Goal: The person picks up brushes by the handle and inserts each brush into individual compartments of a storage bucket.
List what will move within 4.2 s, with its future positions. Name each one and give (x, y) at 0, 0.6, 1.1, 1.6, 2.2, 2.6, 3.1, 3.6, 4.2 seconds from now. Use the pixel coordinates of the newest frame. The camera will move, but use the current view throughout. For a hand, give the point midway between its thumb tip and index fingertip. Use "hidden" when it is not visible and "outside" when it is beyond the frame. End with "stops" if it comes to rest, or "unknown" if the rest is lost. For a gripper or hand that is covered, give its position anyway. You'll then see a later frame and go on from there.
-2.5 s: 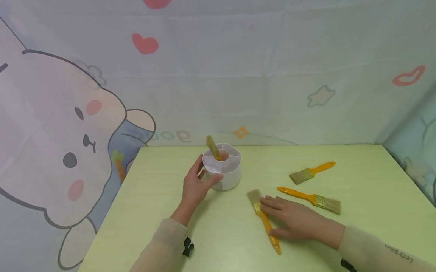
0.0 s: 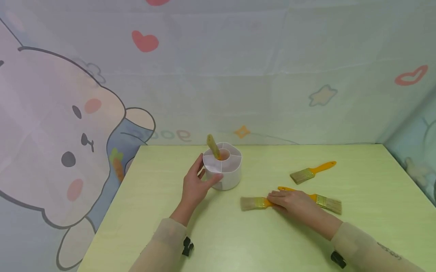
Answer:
orange-handled paintbrush: (270, 202) (269, 203) (266, 187) (247, 164) (223, 149) (225, 154) (225, 159) (225, 163) (227, 166)
right hand: (266, 198) (267, 196) (262, 184) (245, 165) (221, 150) (223, 155) (223, 160) (222, 162) (226, 155)

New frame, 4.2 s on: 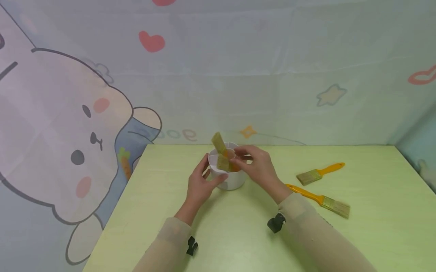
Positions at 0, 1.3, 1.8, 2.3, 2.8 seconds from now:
left hand: (216, 162) (208, 169) (217, 178) (223, 175) (221, 172)
right hand: (231, 155) (256, 159) (263, 160) (268, 161) (274, 166)

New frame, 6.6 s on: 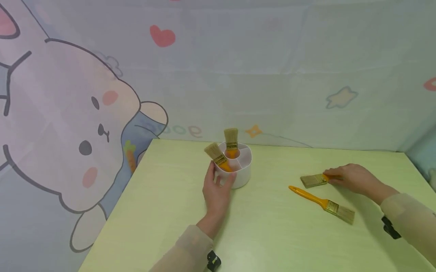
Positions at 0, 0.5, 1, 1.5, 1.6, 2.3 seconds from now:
orange-handled paintbrush: (326, 178) (324, 179) (321, 177) (304, 167) (299, 164) (265, 155)
right hand: (318, 176) (317, 177) (314, 176) (298, 167) (292, 165) (262, 156)

